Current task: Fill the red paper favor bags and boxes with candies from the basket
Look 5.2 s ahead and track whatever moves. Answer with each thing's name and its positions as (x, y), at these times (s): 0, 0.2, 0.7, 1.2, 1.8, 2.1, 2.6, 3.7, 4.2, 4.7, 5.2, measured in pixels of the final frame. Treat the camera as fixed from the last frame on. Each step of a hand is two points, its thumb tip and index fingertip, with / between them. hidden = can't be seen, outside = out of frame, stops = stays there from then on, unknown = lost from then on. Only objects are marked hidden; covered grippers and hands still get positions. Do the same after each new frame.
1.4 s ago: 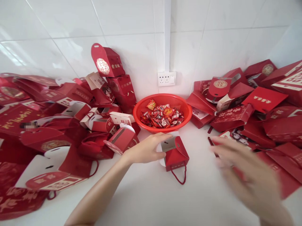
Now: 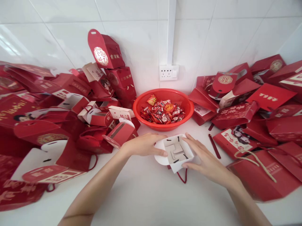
small red favor box with white lining and cord handle: (177, 153) (170, 148) (169, 151) stops
left hand: (169, 155)/(173, 145) (163, 148)/(167, 137) (162, 118)/(162, 122) (164, 128)/(166, 114) (166, 109)/(166, 106) (170, 101)/(170, 97) (169, 101)/(171, 96) (171, 99)/(171, 97) (163, 118)/(167, 112) (164, 119)/(169, 114) (173, 120)/(171, 121)
right hand: (182, 163)/(179, 137) (176, 159)/(174, 134) (178, 98)/(176, 96) (173, 103)/(172, 102) (174, 101)/(173, 99) (170, 101)/(170, 98) (170, 100)/(174, 102) (172, 97)/(174, 100) (173, 101)/(175, 96) stops

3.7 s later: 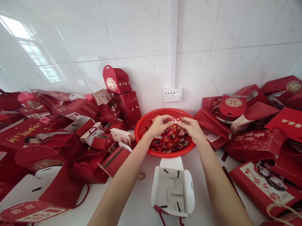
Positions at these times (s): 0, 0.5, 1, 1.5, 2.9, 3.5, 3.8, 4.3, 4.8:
left hand: (175, 122)/(175, 120) (167, 142)/(172, 134) (169, 143)/(175, 137) (178, 145)/(176, 146) (179, 153)/(182, 151) (179, 134)/(181, 127) (180, 130)/(178, 120) (180, 120)/(179, 122) (179, 126)/(179, 120)
right hand: (176, 122)/(178, 124) (178, 124)/(180, 118) (178, 124)/(179, 119) (178, 124)/(179, 120) (178, 124)/(178, 121) (178, 121)/(178, 121) (176, 124)/(180, 124) (179, 127)/(181, 123) (179, 121)/(182, 120)

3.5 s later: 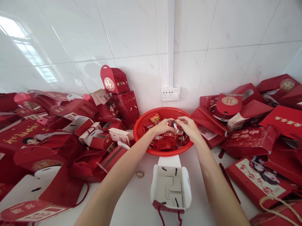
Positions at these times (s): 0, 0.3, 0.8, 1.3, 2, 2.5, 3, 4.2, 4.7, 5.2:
left hand: (177, 132)/(179, 125) (177, 129)/(176, 119) (177, 119)/(177, 121) (177, 125)/(176, 119) (169, 147)/(175, 133) (168, 144)/(173, 134) unknown
right hand: (176, 120)/(176, 120) (174, 123)/(177, 123) (176, 125)/(179, 122) (176, 120)/(179, 119) (182, 119)/(184, 119) (181, 119)/(183, 119) stops

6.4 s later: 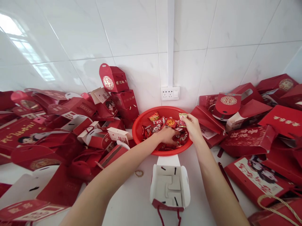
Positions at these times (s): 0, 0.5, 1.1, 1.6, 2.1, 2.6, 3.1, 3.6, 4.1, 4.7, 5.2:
green and gold wrapped candy: (183, 117) (183, 117) (183, 117) (183, 116) (181, 115) (180, 114) (192, 115) (187, 116) (188, 118) (193, 116) (195, 115)
dark red candy packet with white label: hidden hidden hidden hidden (171, 120) (170, 120) (175, 117) (173, 121) (174, 120) (178, 120) (179, 120)
small red wrapped candy: hidden hidden hidden hidden (161, 122) (159, 123) (162, 119) (159, 117) (162, 117) (169, 118) (170, 118)
left hand: (177, 145)/(178, 138) (175, 144)/(185, 135) (177, 143)/(186, 132) (174, 136)/(181, 130) (169, 125)/(166, 113) (171, 125)/(168, 116) (168, 120)/(166, 117) (166, 117)/(163, 116) (167, 117)/(166, 116) (172, 121)/(171, 121) (171, 121)/(170, 118)
right hand: (181, 117)/(182, 117) (181, 118)/(181, 117) (180, 117)/(181, 118) (181, 117)/(182, 117) (177, 114)/(178, 115) (173, 117)/(174, 114) (175, 116)/(175, 110) (171, 118)/(175, 114) (170, 123)/(174, 113) (175, 119)/(179, 110) (175, 118)/(180, 110)

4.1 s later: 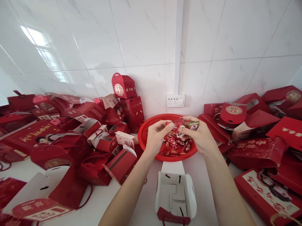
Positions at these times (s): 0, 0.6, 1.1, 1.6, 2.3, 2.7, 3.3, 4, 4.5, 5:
green and gold wrapped candy: (194, 126) (199, 125) (201, 124) (201, 123) (199, 124) (200, 124) stops
small red wrapped candy: (169, 124) (175, 125) (177, 125) (177, 126) (176, 124) (178, 124) (178, 124) (177, 126) stops
left hand: (175, 124)/(172, 123) (179, 128)/(178, 128) (179, 128)/(176, 125) (178, 129)/(175, 125) (177, 129)/(174, 127) (179, 130)/(175, 125) (179, 130)/(177, 123) (177, 130)/(174, 126) (180, 133)/(176, 123) (181, 136)/(176, 123)
right hand: (177, 130)/(180, 121) (182, 126)/(185, 118) (182, 126)/(186, 118) (182, 126)/(186, 118) (179, 130)/(182, 121) (180, 127)/(183, 120) (181, 129)/(183, 120) (183, 127)/(184, 120) (182, 130)/(184, 120) (182, 130)/(184, 120)

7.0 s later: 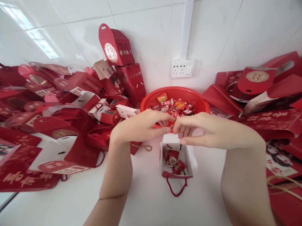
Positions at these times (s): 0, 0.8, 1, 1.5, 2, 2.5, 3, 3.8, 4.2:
small red favor box with white lining and cord handle: (176, 161) (176, 161) (176, 161) (178, 162) (176, 161) (183, 160) stops
left hand: (171, 129)/(175, 130) (170, 151)/(170, 159) (170, 152)/(171, 157) (172, 156)/(174, 159) (175, 158)/(178, 159) (177, 165)/(182, 160) (176, 122)/(179, 121) (177, 129)/(177, 126) (179, 129)/(181, 127)
right hand: (180, 141)/(177, 140) (190, 135)/(181, 127) (192, 134)/(184, 125) (195, 135)/(186, 124) (194, 134)/(186, 124) (204, 122)/(195, 110) (181, 106)/(182, 109) (181, 105)/(181, 105) (181, 104)/(182, 103)

